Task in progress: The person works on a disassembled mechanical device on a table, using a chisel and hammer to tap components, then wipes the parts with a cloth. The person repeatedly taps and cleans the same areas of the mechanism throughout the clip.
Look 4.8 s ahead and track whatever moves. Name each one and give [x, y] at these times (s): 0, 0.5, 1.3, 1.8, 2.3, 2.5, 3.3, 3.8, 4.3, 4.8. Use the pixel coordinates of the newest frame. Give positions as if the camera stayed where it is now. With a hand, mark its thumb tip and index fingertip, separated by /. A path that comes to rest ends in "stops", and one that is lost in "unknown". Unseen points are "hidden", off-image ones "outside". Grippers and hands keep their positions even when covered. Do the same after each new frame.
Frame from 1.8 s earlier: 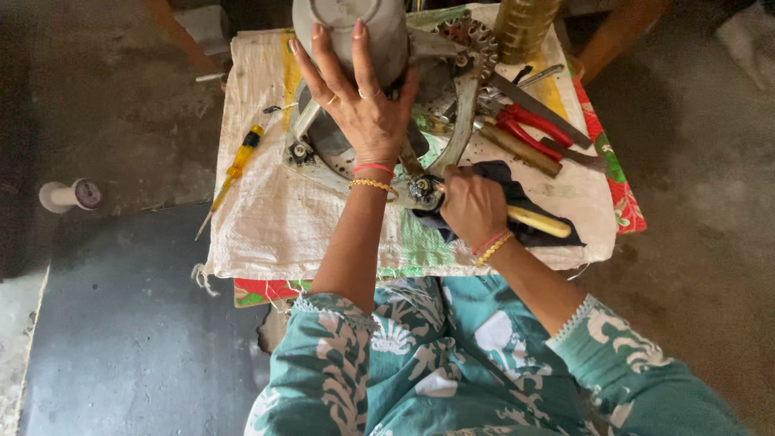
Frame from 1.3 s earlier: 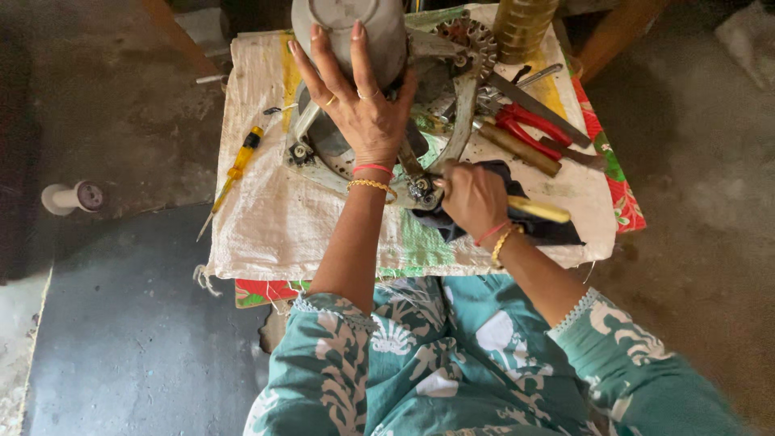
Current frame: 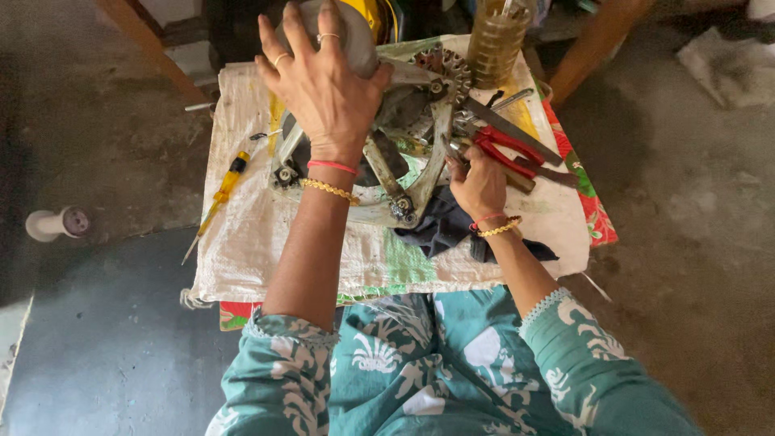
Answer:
knife with pale wooden handle: [480, 182] [484, 192] [455, 138] [421, 109] [435, 156] [430, 146] [432, 137] [418, 123] [428, 134] [428, 137]
left hand: [384, 73]/[323, 2] [391, 93]/[318, 51] [345, 147]/[326, 131] [342, 149]/[346, 140] [363, 172]/[359, 173] [359, 173]/[357, 174] [360, 172]/[354, 174] [358, 144]/[353, 137] [367, 172]/[365, 173] [354, 176]/[355, 172]
right hand: [449, 162]/[464, 159] [450, 160]/[463, 158] [405, 155]/[397, 143] [384, 128]/[390, 125] [405, 169]/[407, 165] [398, 159]/[405, 159] [403, 156]/[405, 159] [395, 139]/[393, 133] [409, 159]/[409, 153] [401, 154]/[397, 151]

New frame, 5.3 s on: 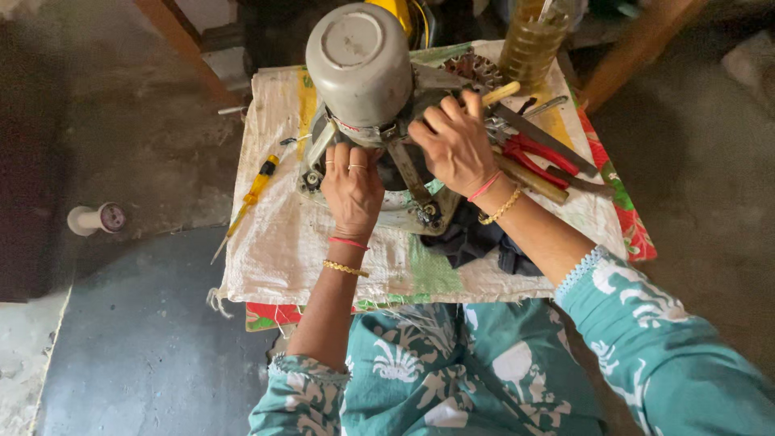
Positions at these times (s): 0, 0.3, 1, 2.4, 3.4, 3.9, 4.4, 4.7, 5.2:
knife with pale wooden handle: [453, 119] [465, 161] [464, 120] [471, 165] [473, 175] [473, 144] [473, 162] [473, 176] [518, 180]
left hand: [374, 154]/[370, 158] [391, 185]/[389, 186] [376, 161]/[378, 158] [391, 196]/[394, 186] [395, 207]/[398, 197] [389, 173]/[384, 179] [398, 194]/[390, 197] [405, 205]/[398, 209] [422, 202]/[406, 178]
right hand: [424, 139]/[422, 135] [442, 174]/[437, 169] [431, 138]/[423, 130] [441, 180]/[441, 174] [445, 189]/[444, 188] [434, 158]/[436, 158] [440, 180]/[440, 181] [448, 199]/[444, 193] [511, 175]/[509, 167]

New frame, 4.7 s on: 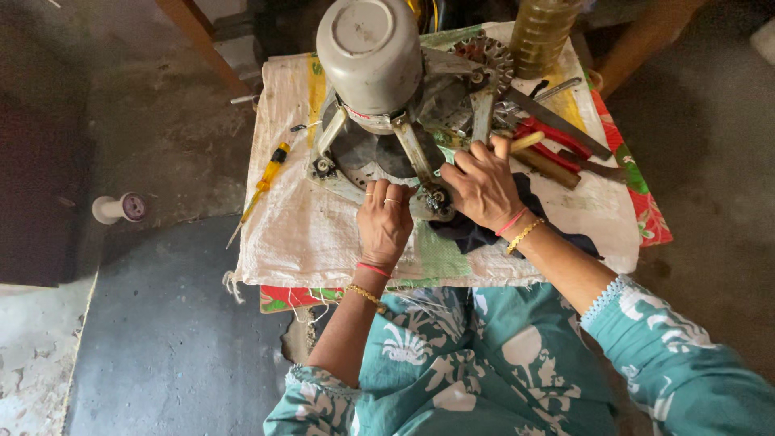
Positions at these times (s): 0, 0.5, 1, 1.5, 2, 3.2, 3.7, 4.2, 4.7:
knife with pale wooden handle: [480, 161] [525, 165] [542, 204] [529, 236] [549, 175] [470, 181] [468, 205] [469, 171] [482, 199]
dark navy cloth rag: [496, 230] [496, 230] [518, 213] [509, 195] [519, 209] stops
left hand: [412, 191]/[405, 195] [428, 188]/[411, 163] [498, 212]/[498, 197] [508, 193]/[504, 174] [489, 216]/[492, 181] [358, 169]/[340, 164] stops
right hand: [454, 185]/[451, 178] [518, 160]/[516, 152] [534, 192]/[536, 180] [521, 212]/[516, 211] [548, 179]/[545, 172] [444, 168]/[455, 174] [436, 191]/[448, 194] [441, 163]/[449, 165] [441, 192]/[453, 193]

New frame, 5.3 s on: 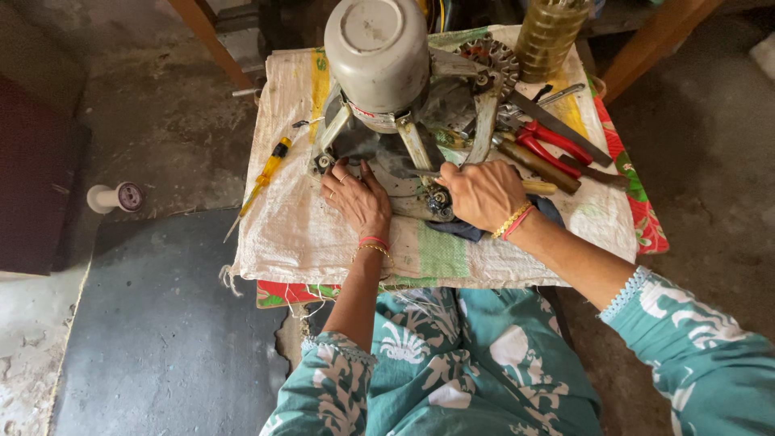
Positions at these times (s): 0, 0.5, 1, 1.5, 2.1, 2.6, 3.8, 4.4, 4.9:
knife with pale wooden handle: [484, 182] [486, 179] [496, 194] [479, 205] [479, 211] [483, 208] [479, 186] [479, 176] [481, 178]
right hand: [448, 178]/[457, 180] [450, 175]/[460, 178] [463, 185]/[476, 194] [448, 190]/[459, 194] [449, 197]/[462, 207] [451, 191]/[464, 196] [464, 185]/[463, 180] [461, 179]/[459, 177] [462, 186]/[464, 185]

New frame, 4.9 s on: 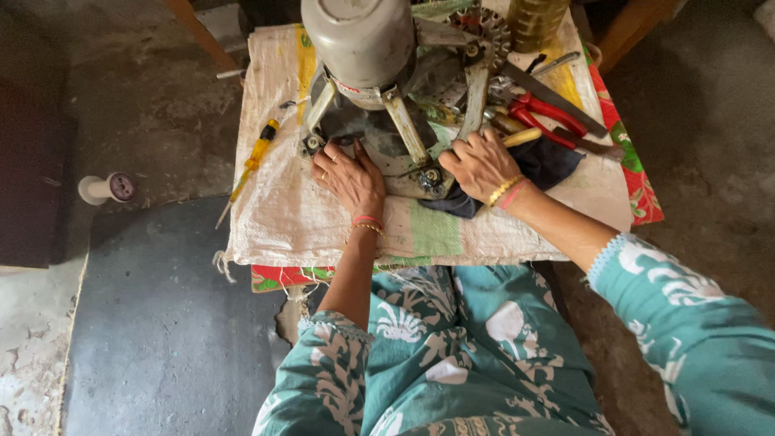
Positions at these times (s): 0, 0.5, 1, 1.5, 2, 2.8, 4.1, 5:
knife with pale wooden handle: [472, 154] [463, 152] [468, 161] [466, 166] [468, 170] [467, 143] [471, 136] [462, 139]
right hand: [453, 163]/[455, 162] [448, 161]/[449, 158] [449, 169]/[453, 165] [447, 166]/[449, 166] [449, 171]/[452, 169] [453, 156]/[449, 155] [450, 148]/[449, 146] [444, 154]/[440, 156]

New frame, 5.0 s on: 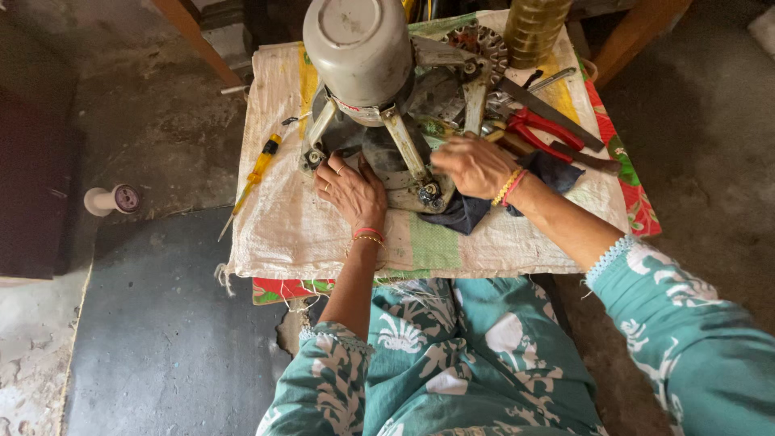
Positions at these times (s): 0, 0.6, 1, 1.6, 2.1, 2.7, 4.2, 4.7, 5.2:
knife with pale wooden handle: [460, 154] [458, 148] [460, 127] [460, 157] [462, 158] [470, 172] [466, 216] [456, 208] [446, 199]
right hand: [443, 168]/[439, 170] [446, 155]/[452, 161] [436, 134]/[446, 137] [437, 161]/[445, 163] [444, 166]/[442, 162] [451, 179]/[451, 177] [445, 183]/[435, 160] [434, 178]/[427, 163] [427, 164]/[422, 147]

